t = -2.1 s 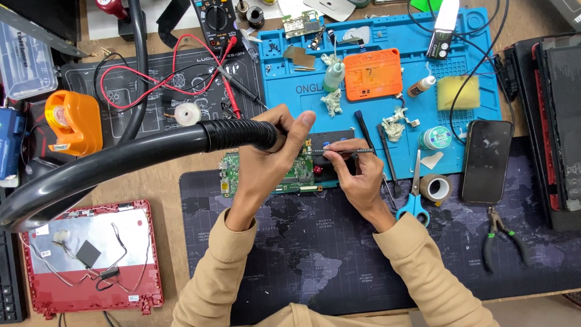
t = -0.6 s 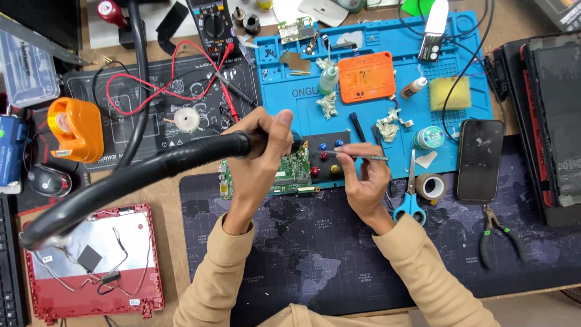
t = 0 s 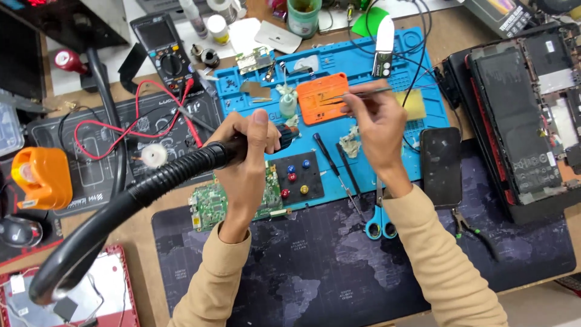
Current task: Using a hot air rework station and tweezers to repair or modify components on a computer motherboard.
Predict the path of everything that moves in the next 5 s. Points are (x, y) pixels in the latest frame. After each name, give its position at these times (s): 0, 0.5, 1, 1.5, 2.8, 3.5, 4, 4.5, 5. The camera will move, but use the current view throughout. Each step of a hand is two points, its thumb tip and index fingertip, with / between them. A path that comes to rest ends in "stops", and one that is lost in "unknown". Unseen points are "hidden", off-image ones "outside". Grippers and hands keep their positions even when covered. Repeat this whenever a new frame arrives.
black hot air gun with hose: (247, 145) (264, 120) (268, 115) (246, 135) (228, 169) stops
metal tweezers: (355, 95) (340, 79) (339, 78) (342, 96) (303, 173) stops
left hand: (260, 111)/(268, 148) (282, 90)/(287, 123) (285, 86)/(290, 118) (261, 104)/(266, 138) (259, 144)/(251, 177) stops
right hand: (346, 95)/(346, 92) (329, 80)/(332, 78) (327, 78)/(329, 77) (328, 98)/(332, 98) (292, 173)/(294, 173) stops

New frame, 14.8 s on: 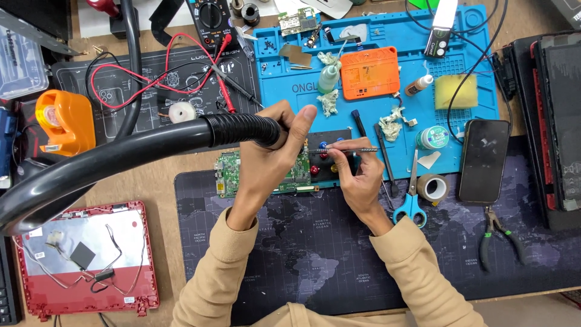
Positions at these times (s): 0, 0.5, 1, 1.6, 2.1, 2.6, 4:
black hot air gun with hose: (275, 134) (275, 134) (272, 134) (174, 140) (232, 159) (278, 130) (276, 130)
metal tweezers: (343, 150) (344, 150) (342, 151) (361, 151) (365, 156) (348, 145) (344, 145)
left hand: (316, 108)/(296, 146) (316, 108)/(297, 145) (312, 108)/(292, 145) (118, 132)/(161, 131) (228, 127)/(244, 145) (319, 112)/(306, 135) (314, 109)/(301, 137)
right hand: (331, 148)/(335, 148) (331, 148)/(333, 149) (329, 150)/(333, 148) (356, 150)/(354, 134) (358, 152)/(362, 147) (335, 141)/(339, 141) (329, 143)/(334, 143)

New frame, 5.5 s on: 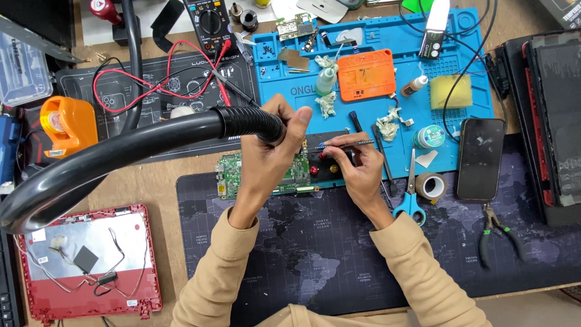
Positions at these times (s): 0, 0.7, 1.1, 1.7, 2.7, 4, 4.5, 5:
black hot air gun with hose: (275, 131) (249, 144) (245, 169) (248, 148) (80, 55) outside outside outside
metal tweezers: (341, 145) (353, 182) (353, 191) stops
left hand: (309, 109)/(299, 136) (256, 127)/(268, 141) (242, 168)/(257, 164) (268, 289)/(255, 246) (54, 163)/(36, 156) outside (87, 34)/(33, 7) (305, 123)/(312, 117)
right hand: (326, 146)/(332, 144) (347, 175)/(355, 156) (324, 194)/(326, 187) (232, 168)/(220, 163) (140, 285)/(147, 281) (172, 225)/(153, 209) (206, 215)/(190, 202) (385, 138)/(377, 123)

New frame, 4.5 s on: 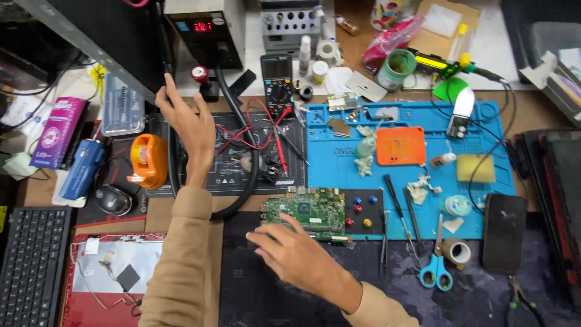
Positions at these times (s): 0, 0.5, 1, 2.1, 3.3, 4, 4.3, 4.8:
small green squeeze bottle: (367, 146) (367, 146) (367, 146) (330, 193) (326, 186) (330, 193) stops
crumpled white tissue wad: (418, 190) (418, 190) (419, 191) (377, 199) (439, 190) stops
small crumpled tissue wad: (364, 166) (364, 166) (364, 166) (364, 166) (365, 174) (363, 191) (361, 191) (358, 193)
left hand: (194, 94)/(166, 75) (356, 182)/(362, 178) (383, 162)/(371, 136) (343, 208)/(347, 184) (342, 199)/(340, 175) (347, 206)/(348, 183) (345, 206)/(346, 185) (344, 206)/(346, 188)
right hand: (260, 251)/(248, 238) (423, 204)/(416, 190) (427, 192)/(426, 194) (380, 208)/(381, 194) (376, 177)/(370, 175) (376, 197)/(369, 184) (373, 197)/(366, 185) (369, 199)/(363, 187)

